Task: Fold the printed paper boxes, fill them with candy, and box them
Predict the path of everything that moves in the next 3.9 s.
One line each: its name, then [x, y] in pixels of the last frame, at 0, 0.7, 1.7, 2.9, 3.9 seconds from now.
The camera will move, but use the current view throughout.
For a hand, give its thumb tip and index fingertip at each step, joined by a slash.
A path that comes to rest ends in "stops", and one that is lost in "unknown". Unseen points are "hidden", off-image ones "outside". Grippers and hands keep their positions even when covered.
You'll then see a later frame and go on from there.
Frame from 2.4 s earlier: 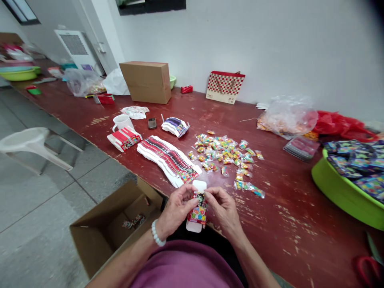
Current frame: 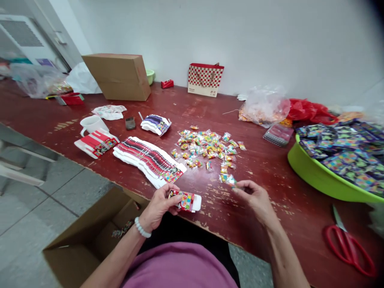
colorful printed paper box: [185, 201] [186, 219] [178, 217] [177, 219] [133, 215]
small clear candy packet: [233, 184] [191, 200] hidden hidden hidden
left hand: [185, 196]/[180, 193] [193, 223]/[198, 207] [181, 194]/[186, 198] [180, 194]/[193, 194] [133, 200]/[139, 196]
right hand: [232, 188]/[235, 186] [201, 200]/[194, 191] [187, 205]/[184, 205] [183, 205]/[182, 208] [163, 193]/[169, 170]

